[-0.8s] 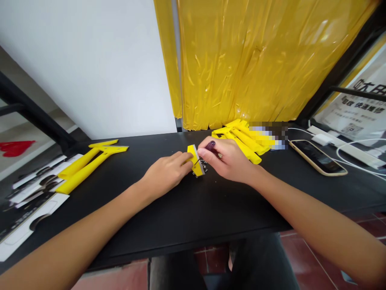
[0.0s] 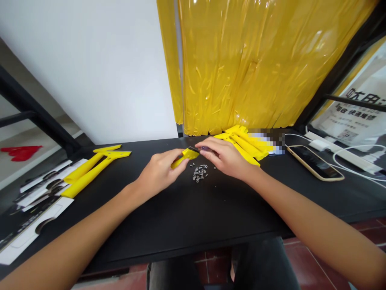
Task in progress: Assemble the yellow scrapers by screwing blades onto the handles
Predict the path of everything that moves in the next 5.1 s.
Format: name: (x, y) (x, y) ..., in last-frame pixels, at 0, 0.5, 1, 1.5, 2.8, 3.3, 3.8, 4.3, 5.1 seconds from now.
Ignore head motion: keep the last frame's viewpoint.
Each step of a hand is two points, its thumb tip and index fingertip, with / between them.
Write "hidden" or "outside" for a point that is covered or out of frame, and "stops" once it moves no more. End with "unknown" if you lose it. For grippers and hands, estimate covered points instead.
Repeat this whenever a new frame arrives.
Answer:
small screwdriver with dark red handle: (203, 149) (207, 152) (204, 154) (227, 140) (227, 138) (229, 143) (200, 172) (189, 171) hidden
yellow scraper handle: (178, 162) (169, 179) (168, 184) (161, 180) (165, 174) (167, 177) (174, 172) (176, 160) (246, 150)
metal scraper blade: (194, 150) (196, 154) (193, 153) (220, 144) hidden hidden hidden hidden hidden
left hand: (187, 162)/(187, 158) (194, 166)/(190, 162) (195, 162)/(190, 159) (187, 153)/(186, 154) (175, 146)/(177, 144) (179, 147)/(179, 148) (169, 145)/(170, 142) (166, 137)/(164, 135) (126, 144)/(118, 149)
right hand: (203, 152)/(196, 150) (200, 158)/(202, 160) (197, 158)/(199, 161) (221, 141)/(227, 147) (230, 142)/(225, 138) (229, 148)/(228, 146) (184, 175)/(196, 176) (182, 181)/(188, 173) (238, 141)/(245, 142)

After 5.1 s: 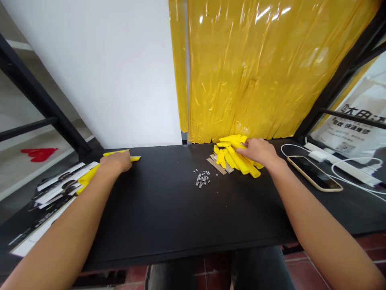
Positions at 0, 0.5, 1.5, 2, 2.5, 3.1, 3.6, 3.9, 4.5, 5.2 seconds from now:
small screwdriver with dark red handle: hidden hidden (241, 133) (218, 158) (217, 160) (218, 157) (219, 163) (219, 168) (218, 165) (220, 164)
yellow scraper handle: (103, 172) (142, 169) (175, 172) (176, 190) (180, 194) (182, 196) (182, 198) (174, 199) (178, 199) (180, 197)
metal scraper blade: hidden (166, 144) (180, 152) (187, 156) (189, 160) (190, 161) (193, 164) (194, 169) (195, 167) (193, 164)
left hand: (134, 149)/(128, 154) (167, 153)/(163, 159) (186, 145)/(188, 156) (191, 163)/(196, 168) (195, 167)/(198, 174) (196, 170)/(198, 177) (198, 172)/(200, 179) (196, 175)/(199, 182) (198, 174)/(199, 182) (198, 172)/(198, 179)
right hand: (238, 149)/(246, 150) (236, 150)/(245, 148) (236, 132)/(236, 137) (217, 160)/(216, 157) (215, 162)/(214, 160) (216, 158)/(215, 159) (214, 163)/(215, 167) (213, 173)/(214, 175) (216, 163)/(215, 161) (216, 163)/(213, 159)

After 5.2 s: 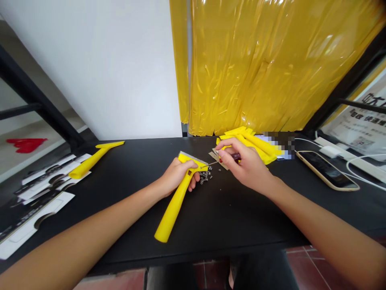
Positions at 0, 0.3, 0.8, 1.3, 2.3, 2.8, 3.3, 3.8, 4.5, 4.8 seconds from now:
small screwdriver with dark red handle: (225, 159) (225, 160) (224, 161) (224, 161) (221, 161) (225, 144) (227, 144) (224, 147) stops
yellow scraper handle: (179, 196) (178, 197) (179, 198) (177, 194) (176, 193) (171, 184) (170, 166) stops
metal scraper blade: (194, 158) (194, 158) (193, 158) (192, 156) (191, 156) (195, 150) (203, 170) (205, 173) stops
left hand: (199, 166)/(200, 174) (199, 167)/(199, 175) (199, 167)/(199, 178) (196, 166)/(196, 177) (199, 159)/(198, 169) (199, 166)/(194, 173) (186, 166)/(193, 167) (192, 167)/(194, 170) (194, 167)/(195, 169) (195, 169)/(196, 170)
right hand: (221, 157)/(217, 153) (219, 156)/(217, 153) (218, 158)/(213, 153) (218, 160)/(213, 153) (216, 162)/(212, 161) (224, 145)/(224, 142) (226, 141)/(225, 145) (222, 147)/(221, 148) (220, 149)/(220, 150) (223, 146)/(221, 149)

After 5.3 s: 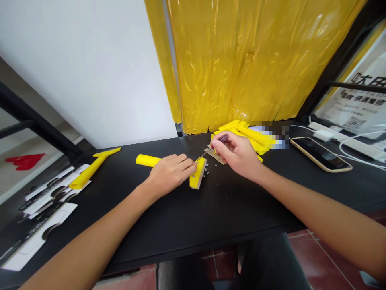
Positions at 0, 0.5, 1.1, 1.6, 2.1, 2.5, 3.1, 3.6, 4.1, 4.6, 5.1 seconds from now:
small screwdriver with dark red handle: (215, 145) (215, 145) (235, 132) (229, 148) (215, 154) (210, 155) (210, 160) (215, 156) (218, 153) (216, 152) (216, 155)
yellow scraper handle: (169, 165) (169, 165) (169, 167) (165, 184) (174, 187) (174, 188) (175, 191) stops
metal scraper blade: (202, 173) (202, 173) (197, 164) (193, 156) (198, 155) (196, 156) (196, 158) (205, 166) stops
left hand: (192, 167)/(194, 168) (192, 168)/(194, 169) (190, 164)/(195, 158) (189, 157)/(188, 160) (189, 159)/(191, 157) (190, 154)/(191, 159) (194, 157)/(197, 164) (198, 160)/(200, 167) stops
right hand: (213, 143)/(213, 146) (213, 143)/(214, 146) (227, 135)/(223, 140) (229, 154)/(222, 150) (212, 158)/(209, 157) (209, 160)/(205, 159) (207, 169)/(203, 167) (212, 155)/(209, 152) (209, 153)/(209, 149) (209, 153)/(211, 152) (215, 152)/(211, 150)

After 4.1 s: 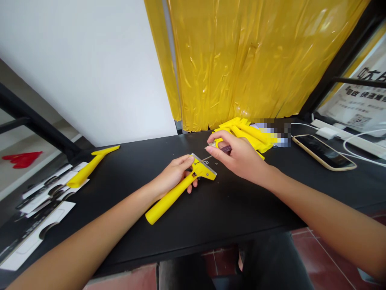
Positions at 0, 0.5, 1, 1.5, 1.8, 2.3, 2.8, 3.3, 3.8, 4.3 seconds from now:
small screwdriver with dark red handle: (218, 151) (216, 150) (217, 153) (216, 156) (216, 155) (215, 158) (215, 159) (215, 156) (213, 156) (215, 152)
right hand: (209, 151)/(209, 147) (209, 151)/(212, 150) (216, 151)/(212, 148) (211, 155)/(206, 147) (212, 155)/(205, 147) (213, 159)/(201, 151) (213, 157)/(203, 145) (211, 155)/(204, 146) (209, 158)/(204, 152) (210, 154)/(208, 150)

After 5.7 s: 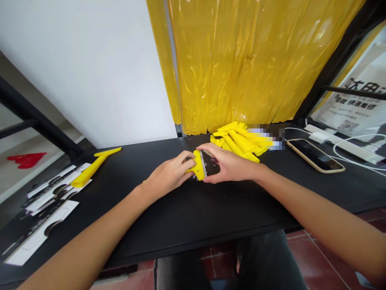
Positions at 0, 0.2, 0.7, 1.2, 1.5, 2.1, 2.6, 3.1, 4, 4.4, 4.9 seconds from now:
yellow scraper handle: (173, 174) (172, 174) (173, 175) (173, 178) (173, 178) (173, 176) (173, 177) (173, 177) (165, 171) (164, 170) (161, 172)
metal scraper blade: (203, 164) (204, 167) (206, 166) (206, 171) (207, 172) (208, 168) (213, 158) (217, 170) (225, 173) (216, 165) (214, 158)
yellow plastic clamp plate: (198, 164) (200, 168) (201, 167) (202, 172) (202, 172) (202, 167) (202, 162) (214, 146) hidden hidden hidden
left hand: (193, 172)/(195, 167) (191, 173)/(193, 173) (193, 174)/(192, 173) (191, 176)/(193, 177) (192, 175)/(194, 176) (196, 177)/(193, 175) (196, 175)/(193, 174) (194, 174)/(198, 171) (181, 152)/(176, 146) (174, 152)/(167, 144) (173, 158)/(166, 150)
right hand: (206, 182)/(195, 151) (205, 185)/(194, 153) (205, 183)/(194, 154) (207, 186)/(194, 158) (207, 185)/(195, 156) (208, 184)/(201, 157) (207, 175)/(203, 152) (211, 155)/(215, 138) (216, 174)/(220, 169) (223, 170)/(222, 165) (220, 161)/(223, 160)

